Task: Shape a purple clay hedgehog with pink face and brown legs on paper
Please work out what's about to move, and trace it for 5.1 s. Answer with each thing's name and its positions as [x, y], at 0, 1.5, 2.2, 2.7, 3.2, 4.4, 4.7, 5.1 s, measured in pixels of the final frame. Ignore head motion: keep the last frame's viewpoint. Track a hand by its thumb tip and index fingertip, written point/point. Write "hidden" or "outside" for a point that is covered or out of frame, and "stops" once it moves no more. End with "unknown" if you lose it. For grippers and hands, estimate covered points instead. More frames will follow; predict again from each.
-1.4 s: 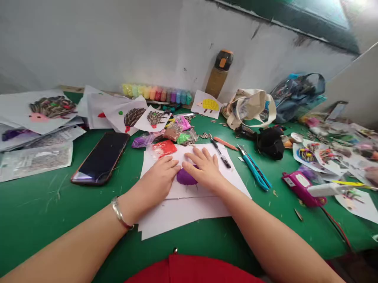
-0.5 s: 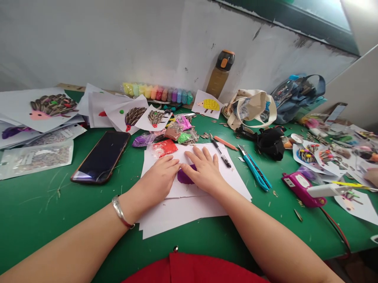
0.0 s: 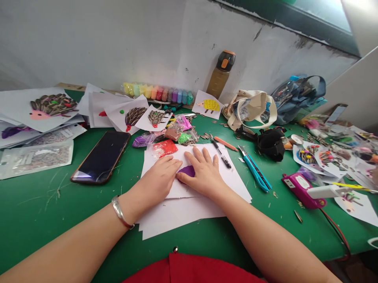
left hand: [175, 172]/[184, 168] [176, 173]/[184, 168] [169, 175]/[183, 168] stops
right hand: [178, 170]/[185, 154] [182, 165]/[184, 155] [197, 185]/[196, 167] [197, 183]/[194, 166] [199, 185]/[194, 165] [206, 193]/[197, 178] [201, 199]/[194, 183] [202, 194]/[195, 180]

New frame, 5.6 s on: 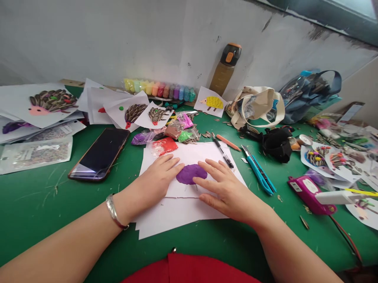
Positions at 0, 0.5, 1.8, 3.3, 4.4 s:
right hand: [201, 196]/[193, 184] [198, 196]/[190, 183] [189, 141]/[184, 145] [200, 164]/[194, 167] [194, 161]/[187, 165]

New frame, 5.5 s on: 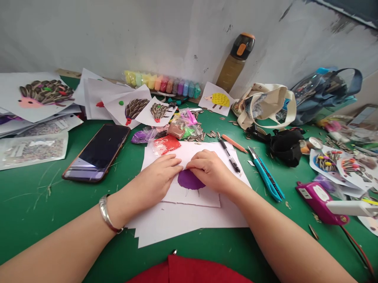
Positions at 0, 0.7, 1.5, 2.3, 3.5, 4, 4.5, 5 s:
striped sunflower seed: [186, 169] [184, 177] [181, 187] [183, 186] [190, 188] [200, 185] [198, 189] [197, 185]
right hand: [192, 165]/[185, 171] [186, 165]/[180, 173] [190, 190]/[184, 194] [191, 186]/[190, 196] [198, 188]/[193, 194] [206, 183]/[202, 188] [205, 186]/[201, 192] [205, 184]/[201, 191]

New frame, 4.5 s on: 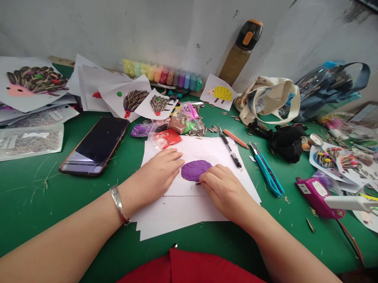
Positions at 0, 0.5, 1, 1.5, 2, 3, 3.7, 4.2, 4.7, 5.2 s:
striped sunflower seed: [198, 183] [197, 180] [203, 179] [206, 179] [209, 178] [207, 176] [211, 175] [215, 170] [214, 171] [217, 165]
left hand: [180, 167]/[186, 166] [180, 168]/[187, 165] [181, 168]/[187, 166] [181, 169]/[187, 164] [184, 174]/[192, 164] [189, 186]/[194, 167] stops
right hand: [206, 181]/[202, 187] [206, 179]/[201, 185] [210, 177]/[206, 183] [211, 178]/[208, 183] [218, 176]/[212, 181] [215, 175]/[208, 179] [217, 172]/[211, 177] [221, 169]/[214, 173] [219, 168]/[213, 173] [225, 164]/[221, 166]

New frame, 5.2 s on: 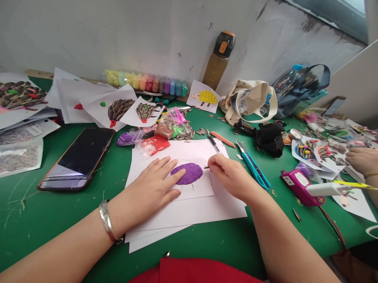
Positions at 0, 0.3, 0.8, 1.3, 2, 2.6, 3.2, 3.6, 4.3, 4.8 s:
striped sunflower seed: [206, 167] [205, 168] [205, 168] [202, 168] [199, 164] [195, 162] [191, 163] [189, 162] stops
right hand: [213, 165]/[210, 168] [210, 170]/[208, 174] [209, 171]/[208, 176] [206, 171]/[205, 174] [203, 165]/[199, 169] [201, 162]/[198, 167] [197, 162]/[193, 166] [195, 160]/[192, 165] [192, 160]/[188, 166] [193, 159]/[189, 164]

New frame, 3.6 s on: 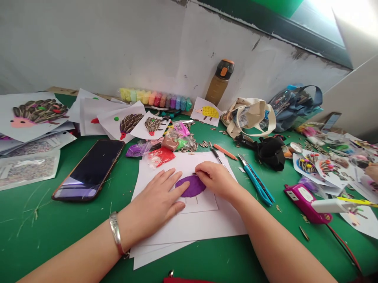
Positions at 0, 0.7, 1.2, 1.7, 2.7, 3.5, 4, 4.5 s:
striped sunflower seed: [194, 174] [194, 174] [193, 174] [200, 175] [202, 175] stops
right hand: [200, 173]/[197, 177] [197, 172]/[194, 178] [198, 171]/[194, 176] [204, 173]/[201, 178] [207, 175]/[204, 179] stops

